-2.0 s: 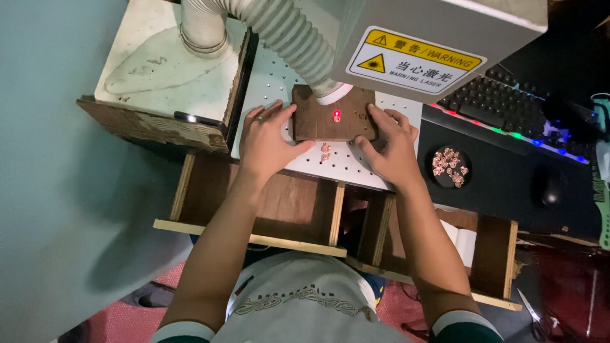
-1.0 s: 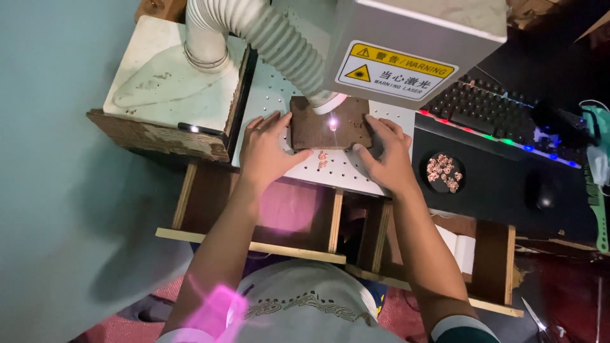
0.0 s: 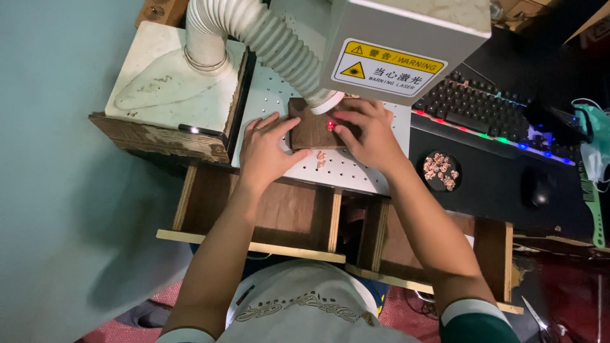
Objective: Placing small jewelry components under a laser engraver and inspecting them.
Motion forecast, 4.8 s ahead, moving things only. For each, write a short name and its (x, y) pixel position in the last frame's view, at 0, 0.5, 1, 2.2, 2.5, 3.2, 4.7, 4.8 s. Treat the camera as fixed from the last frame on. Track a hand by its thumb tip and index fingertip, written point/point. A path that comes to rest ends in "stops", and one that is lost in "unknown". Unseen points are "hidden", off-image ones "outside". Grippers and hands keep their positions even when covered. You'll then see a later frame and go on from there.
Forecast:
small rose-gold pendant: (331, 127) (346, 104) (345, 113) stops
small rose-gold pendant: hidden hidden hidden (347, 144) (341, 152) (329, 132) stops
right hand: (336, 128)/(336, 118) (346, 112)/(347, 113) (337, 147)/(339, 148) (350, 145)/(348, 143) (344, 148)/(340, 147) (331, 136)/(332, 134) (335, 129)/(335, 127) (334, 124)/(333, 124)

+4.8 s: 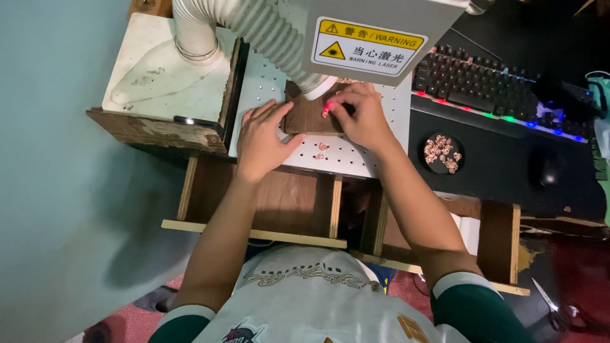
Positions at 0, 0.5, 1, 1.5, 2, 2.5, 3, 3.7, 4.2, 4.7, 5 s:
left hand: (302, 136)/(291, 104) (302, 135)/(291, 103) (303, 135)/(291, 103) (303, 137)/(287, 101) (301, 133)/(285, 97) (300, 131)/(285, 96) (300, 130)/(285, 98) (300, 132)/(283, 94) stops
right hand: (331, 107)/(329, 107) (339, 112)/(330, 111) (334, 114)/(331, 115) (353, 126)/(363, 99) (345, 143)/(356, 114) (343, 144)/(357, 114) (342, 144)/(356, 115) (341, 152)/(375, 98) stops

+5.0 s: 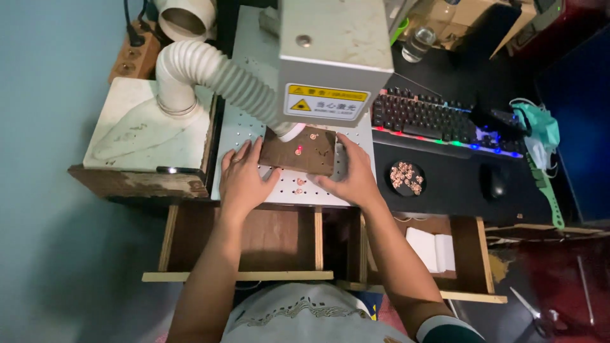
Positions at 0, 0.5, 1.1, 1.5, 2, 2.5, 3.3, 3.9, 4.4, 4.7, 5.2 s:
brown wooden block: (298, 150) (296, 152) (284, 159) (302, 152) (298, 150) (299, 150) (296, 151) (291, 152) stops
small rose-gold pendant: (298, 152) (304, 152) (306, 148) (308, 146) stops
small rose-gold pendant: (300, 182) (300, 182) (300, 182) (300, 182) (300, 182) (299, 181) (307, 162) (301, 156) stops
left hand: (280, 171)/(259, 138) (282, 173)/(268, 143) (275, 178)/(257, 149) (286, 170)/(272, 139) (280, 174)/(265, 143) stops
right hand: (316, 183)/(340, 135) (308, 154)/(308, 149) (304, 151)/(304, 153) (318, 139)/(320, 138) (312, 173)/(309, 172) (305, 186)/(303, 184) (312, 162)/(308, 161) (304, 160)/(301, 159) (301, 151)/(300, 150) (311, 146)/(305, 142) (301, 151)/(299, 148)

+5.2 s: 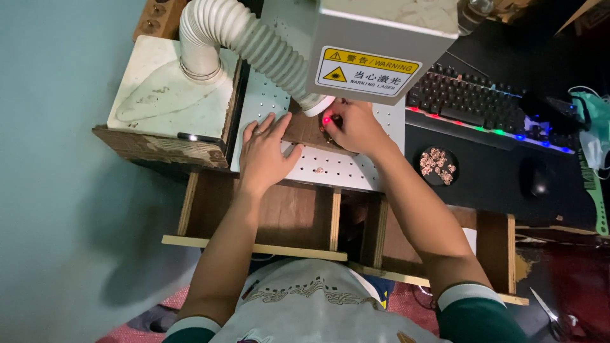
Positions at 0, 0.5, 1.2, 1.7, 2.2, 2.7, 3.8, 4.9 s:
brown wooden block: (313, 128) (320, 129) (318, 126) (326, 126) (328, 126) (330, 125) (330, 127) (327, 131)
right hand: (326, 126)/(325, 122) (337, 116)/(332, 116) (333, 127)/(328, 129) (348, 166)/(366, 117) (345, 163)/(358, 124) (344, 164)/(359, 125) (345, 164)/(358, 124) (345, 167)/(365, 122)

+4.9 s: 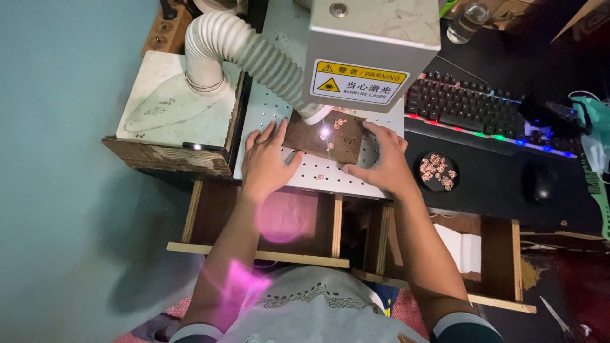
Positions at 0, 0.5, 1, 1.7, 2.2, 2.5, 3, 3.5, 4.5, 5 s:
small rose-gold pendant: (324, 134) (324, 134) (324, 134) (324, 133) (323, 133) (340, 171) (353, 194) (356, 203) (356, 208) (362, 157)
left hand: (301, 154)/(284, 119) (301, 153)/(285, 120) (302, 154)/(290, 122) (301, 151)/(291, 126) (292, 143)/(292, 133) (343, 178)/(341, 169) (348, 199)/(348, 206) (353, 206)/(352, 214) (355, 213)/(352, 217) (340, 181)/(339, 170)
right hand: (347, 172)/(365, 128) (358, 144)/(377, 116) (342, 131)/(339, 127) (328, 136)/(329, 131) (325, 134)/(326, 131) (337, 173)/(342, 169) (355, 195)/(352, 193) (357, 205)/(356, 202) (359, 210)/(355, 207) (367, 158)/(362, 159)

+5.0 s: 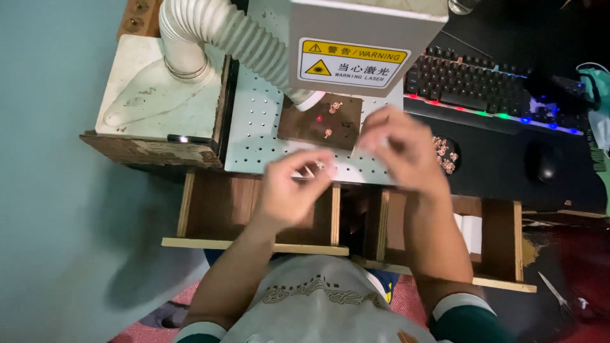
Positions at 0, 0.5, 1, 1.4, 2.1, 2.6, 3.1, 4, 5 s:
small rose-gold pendant: (328, 132) (328, 132) (323, 130) (326, 139) (333, 160) (329, 153) (322, 127) (317, 116) (318, 115)
left hand: (336, 171)/(334, 160) (287, 125)/(281, 113) (284, 125)/(281, 117) (328, 158)/(323, 144) (327, 166)/(329, 170) (326, 159)/(330, 155) (284, 114)/(276, 110) (290, 122)/(279, 113) (291, 124)/(280, 114)
right hand: (364, 146)/(359, 147) (344, 99)/(339, 98) (324, 135)/(327, 134) (328, 138)/(326, 135) (334, 160)/(331, 156) (336, 146)/(330, 150) (322, 122)/(319, 124) (324, 113)/(320, 110) (325, 115)/(325, 114)

